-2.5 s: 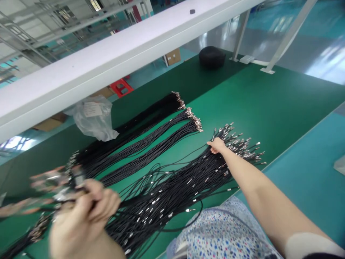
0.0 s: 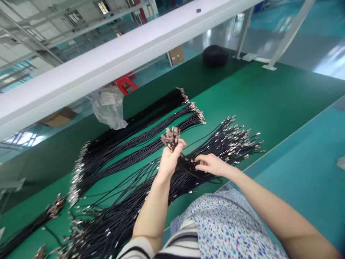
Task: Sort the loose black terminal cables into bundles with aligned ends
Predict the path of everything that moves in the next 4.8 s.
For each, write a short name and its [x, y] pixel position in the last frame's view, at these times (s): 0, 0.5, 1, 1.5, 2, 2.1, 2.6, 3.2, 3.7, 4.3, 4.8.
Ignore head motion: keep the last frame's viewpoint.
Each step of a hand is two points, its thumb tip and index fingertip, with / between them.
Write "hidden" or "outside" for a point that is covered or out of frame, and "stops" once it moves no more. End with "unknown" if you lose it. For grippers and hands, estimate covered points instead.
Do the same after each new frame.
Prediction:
thick bundle of black terminal cables: [185, 164] [171, 168] [182, 167] [183, 169] [192, 171] [187, 172] [182, 175] [182, 173] [181, 171] [165, 178] [151, 187]
left hand: [182, 143]/[184, 147] [159, 146]/[161, 156] [177, 148]/[175, 157] [182, 145]/[180, 154] [196, 154]/[194, 159] [189, 153]/[188, 158] [183, 160]/[182, 164] [180, 162]/[179, 171] [182, 151]/[184, 150] [156, 161]/[159, 167] [132, 165]/[136, 177]
right hand: [197, 165]/[197, 164] [212, 141]/[214, 144] [210, 140]/[211, 141] [213, 143]/[215, 147] [193, 167]/[192, 167] [198, 163]/[200, 163] [210, 138]/[212, 141] [210, 145]/[211, 147] [186, 154]/[190, 158] [205, 148]/[203, 150] [196, 147]/[197, 149]

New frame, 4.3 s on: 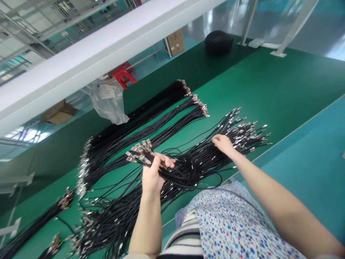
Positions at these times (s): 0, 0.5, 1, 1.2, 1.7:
thick bundle of black terminal cables: [171, 173] [158, 181] [178, 167] [180, 166] [163, 184]
left hand: [161, 155]/[164, 161] [137, 160]/[141, 172] [170, 148]/[170, 158] [174, 145]/[173, 156] [155, 148]/[168, 140]
right hand: [209, 142]/[207, 144] [200, 141]/[201, 142] unknown

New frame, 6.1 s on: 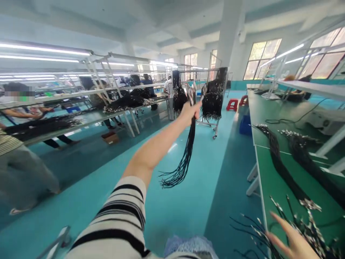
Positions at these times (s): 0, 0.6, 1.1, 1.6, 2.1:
thick bundle of black terminal cables: [190, 140] [210, 158] [206, 152] [191, 150] [195, 151]
left hand: [202, 99]/[201, 105] [202, 149]/[205, 132] [209, 156]/[212, 162] [194, 150]/[199, 158] [195, 149]/[200, 157]

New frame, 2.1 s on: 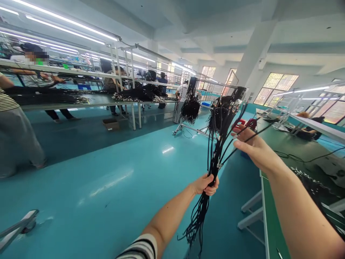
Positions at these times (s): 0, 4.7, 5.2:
left hand: [213, 175]/[215, 186] outside unknown

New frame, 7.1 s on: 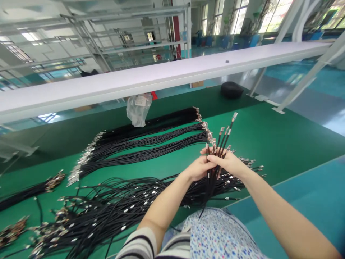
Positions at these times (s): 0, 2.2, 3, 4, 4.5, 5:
thin bundle of black terminal cables: [213, 173] [218, 178] [212, 181] [213, 184] [212, 181] [219, 185]
left hand: [217, 162]/[219, 165] [228, 174]/[228, 181] [214, 169]/[222, 178] [210, 164]/[216, 174] [206, 162]/[212, 171] [202, 158]/[207, 165]

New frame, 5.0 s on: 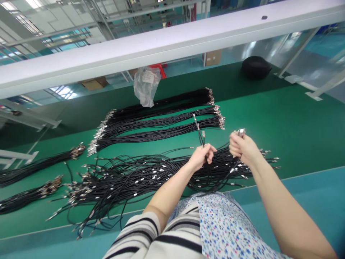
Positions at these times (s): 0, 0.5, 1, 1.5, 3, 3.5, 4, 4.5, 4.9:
thin bundle of black terminal cables: [229, 173] [227, 162] [240, 162] [246, 188] [255, 187] [248, 190] [252, 184] [254, 183] [248, 184]
left hand: [212, 144]/[217, 152] [217, 153]/[223, 161] [212, 144]/[216, 154] [232, 129]/[229, 132] [218, 157]/[217, 152] [210, 135]/[209, 135] [237, 145]/[235, 145] [235, 158]/[233, 156] [211, 141]/[209, 142]
right hand: [226, 135]/[230, 139] [229, 127]/[226, 130] [245, 130]/[245, 137] [278, 168]/[272, 166] [280, 175]/[281, 182] [276, 176]/[274, 174] [275, 170]/[271, 169] [276, 173]/[273, 179] [282, 172]/[280, 186]

